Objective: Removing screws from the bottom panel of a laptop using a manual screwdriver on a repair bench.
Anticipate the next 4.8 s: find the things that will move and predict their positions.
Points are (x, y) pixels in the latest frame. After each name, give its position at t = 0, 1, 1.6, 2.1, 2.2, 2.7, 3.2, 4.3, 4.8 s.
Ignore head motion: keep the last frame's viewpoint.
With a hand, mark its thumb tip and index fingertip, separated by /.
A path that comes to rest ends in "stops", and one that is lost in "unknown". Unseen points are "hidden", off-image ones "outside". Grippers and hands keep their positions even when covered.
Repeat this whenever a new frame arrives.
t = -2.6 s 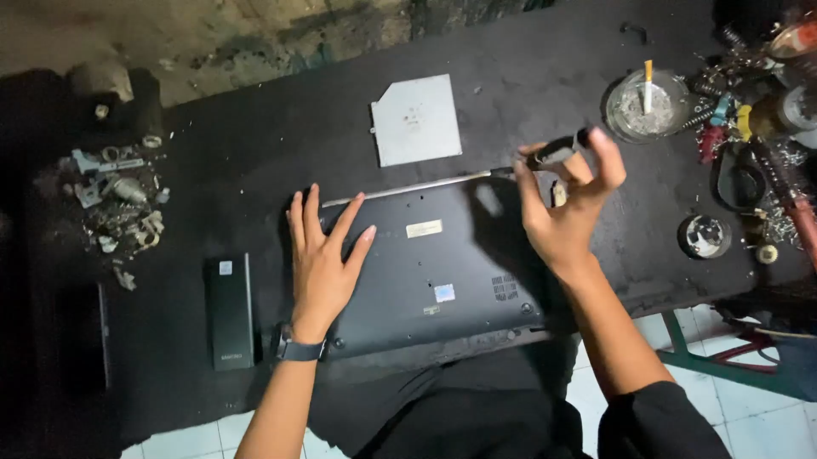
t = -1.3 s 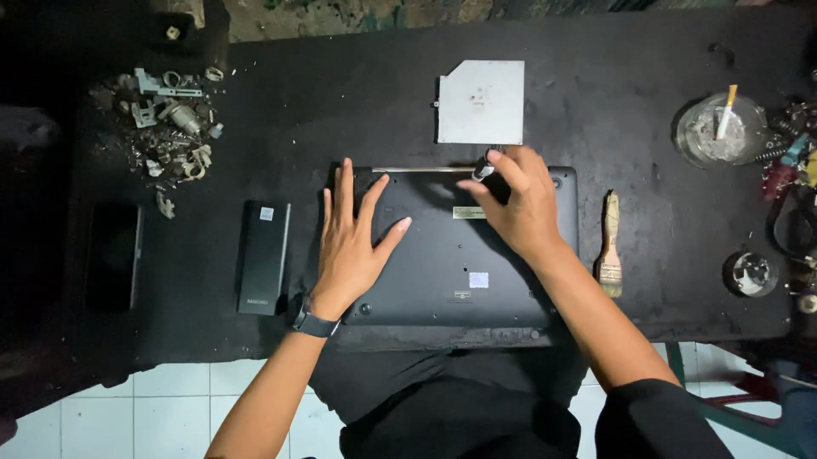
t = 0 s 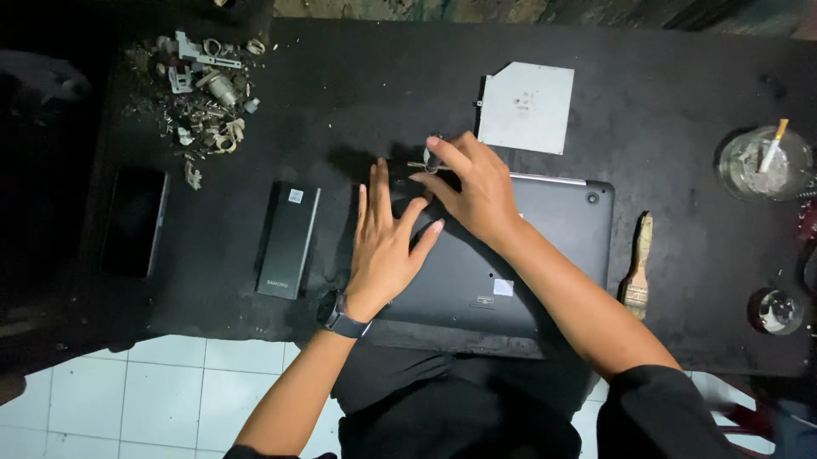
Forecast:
black and silver screwdriver: (433, 154) (444, 153) (391, 145) (391, 144) (396, 150) (535, 150) (527, 268) (513, 282) (514, 280)
left hand: (442, 225)/(425, 201) (442, 224)/(432, 190) (439, 224)/(426, 192) (440, 225)/(427, 192) (441, 223)/(428, 189) (443, 225)/(438, 188) stops
right hand: (425, 172)/(430, 137) (441, 175)/(461, 139) (388, 163)/(391, 124) (385, 166)/(386, 123) (395, 165)/(387, 129) (492, 167)/(580, 129) (504, 276)/(554, 251) (505, 282)/(509, 284) (504, 283)/(509, 284)

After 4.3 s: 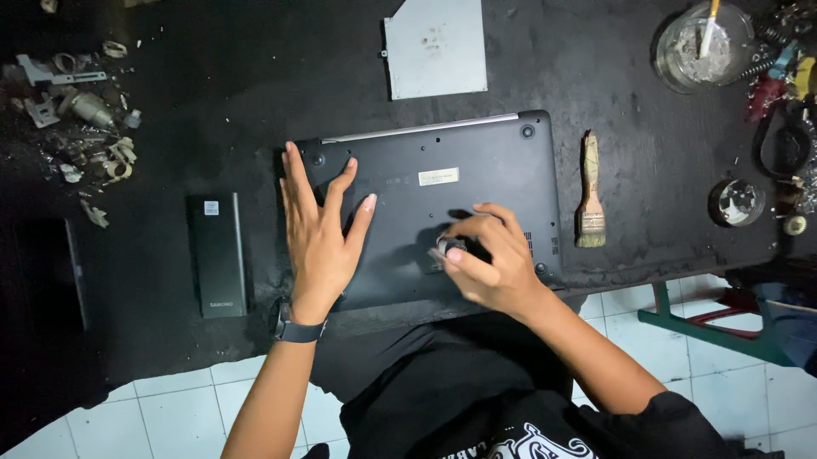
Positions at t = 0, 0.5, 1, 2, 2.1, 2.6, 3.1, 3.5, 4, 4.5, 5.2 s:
black and silver screwdriver: (449, 247) (451, 245) (448, 249) (612, 226) (608, 227) (601, 225) stops
right hand: (447, 248)/(440, 253) (446, 249)/(439, 254) (442, 248)/(436, 250) (577, 223)/(653, 222) (572, 222)/(645, 218) (569, 226)/(629, 217) (566, 227)/(626, 218) (559, 228)/(630, 223) (561, 228)/(631, 220) (560, 228)/(627, 221) (566, 229)/(631, 213)

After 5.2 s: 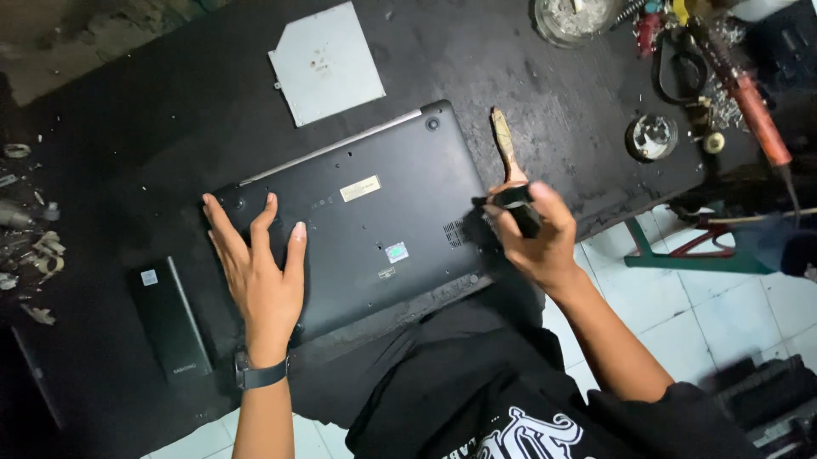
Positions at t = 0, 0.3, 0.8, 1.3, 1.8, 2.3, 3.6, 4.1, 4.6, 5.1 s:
black and silver screwdriver: (511, 198) (547, 241) (530, 255) (525, 255) (497, 270) (461, 281) (396, 309) (362, 324) (356, 328) (353, 329)
left hand: (301, 228)/(274, 198) (301, 227)/(275, 195) (301, 227)/(275, 198) (301, 228)/(274, 197) (299, 227)/(273, 197) (300, 235)/(272, 201) (279, 300)/(253, 206) stops
right hand: (489, 206)/(533, 176) (517, 246)/(584, 228) (506, 250)/(553, 244) (504, 256)/(548, 251) (470, 268)/(527, 254) (449, 280)/(468, 278) (391, 312)/(408, 307) (362, 326)/(358, 337) (369, 319)/(348, 340) (364, 323)/(345, 339)

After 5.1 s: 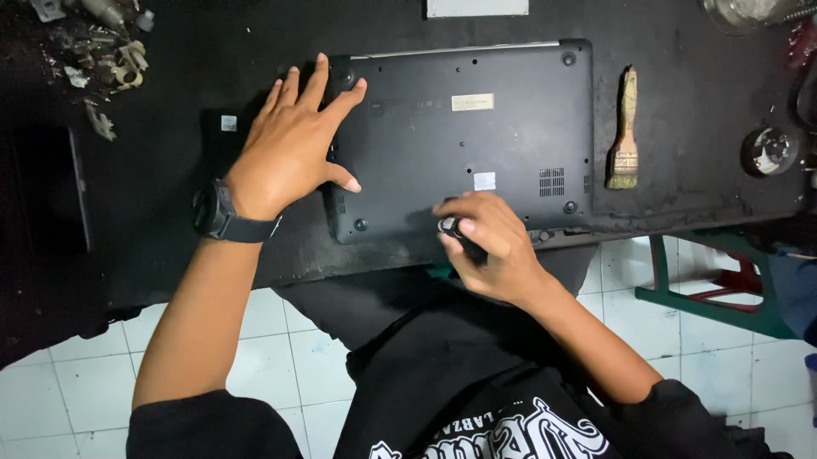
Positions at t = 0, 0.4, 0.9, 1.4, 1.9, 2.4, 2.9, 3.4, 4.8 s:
black and silver screwdriver: (451, 226) (453, 223) (453, 227) (444, 229) (366, 220) (335, 238) (340, 229) (340, 243) (321, 129)
left hand: (351, 191)/(362, 84) (351, 191)/(362, 85) (351, 190)/(362, 85) (350, 191)/(361, 85) (347, 190)/(358, 86) (348, 189)/(350, 85) (349, 188)/(352, 84) (349, 190)/(351, 85) (344, 199)/(344, 82)
right hand: (448, 231)/(461, 223) (445, 227)/(467, 219) (450, 231)/(468, 221) (434, 239)/(450, 231) (364, 239)/(376, 198) (366, 232)/(312, 246) (351, 234)/(318, 231) (346, 237)/(320, 250) (331, 153)/(313, 102)

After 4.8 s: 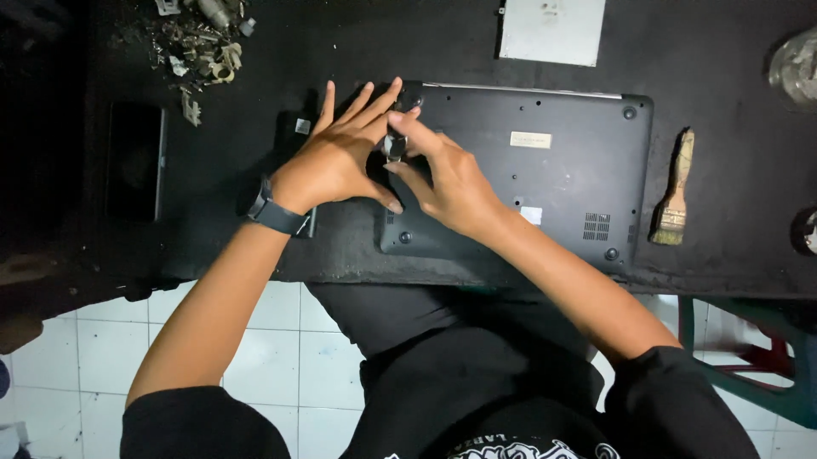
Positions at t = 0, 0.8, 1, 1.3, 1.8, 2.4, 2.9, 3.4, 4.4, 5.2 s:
black and silver screwdriver: (394, 144) (398, 159) (403, 159) (401, 158) (397, 153) (417, 142) (426, 37) (407, 57) outside (446, 68)
left hand: (397, 210)/(419, 105) (413, 187)/(416, 88) (407, 182)/(417, 94) (405, 175)/(417, 94) (404, 174)/(416, 94) (403, 208)/(415, 96) (397, 211)/(406, 118) (398, 213)/(404, 119) (398, 213)/(414, 97) (158, 141)/(106, 118)
right hand: (396, 167)/(395, 120) (397, 164)/(377, 149) (386, 161)/(375, 148) (384, 166)/(374, 151) (379, 170)/(379, 143) (416, 152)/(422, 159) (419, 67)/(435, 1) (398, 76)/(406, 16) (461, 33)/outside (450, 88)/(449, 32)

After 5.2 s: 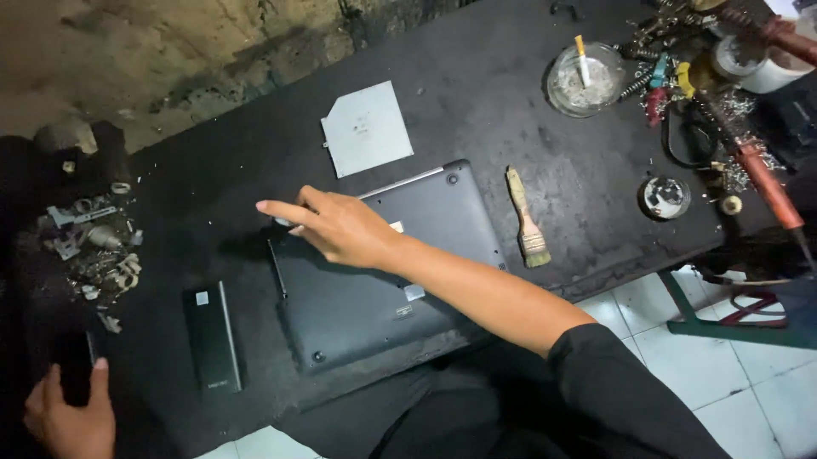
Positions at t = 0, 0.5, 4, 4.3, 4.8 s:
black and silver screwdriver: (283, 221) (287, 221) (364, 194) (366, 189) (368, 183)
left hand: (103, 363)/(55, 366) (109, 370)/(51, 369) (355, 360)/(417, 348) (329, 267)/(300, 223) (334, 256)/(297, 219)
right hand: (302, 227)/(264, 203) (301, 229)/(268, 204) (366, 202)/(357, 176) (368, 204)/(353, 173) (368, 201)/(355, 169)

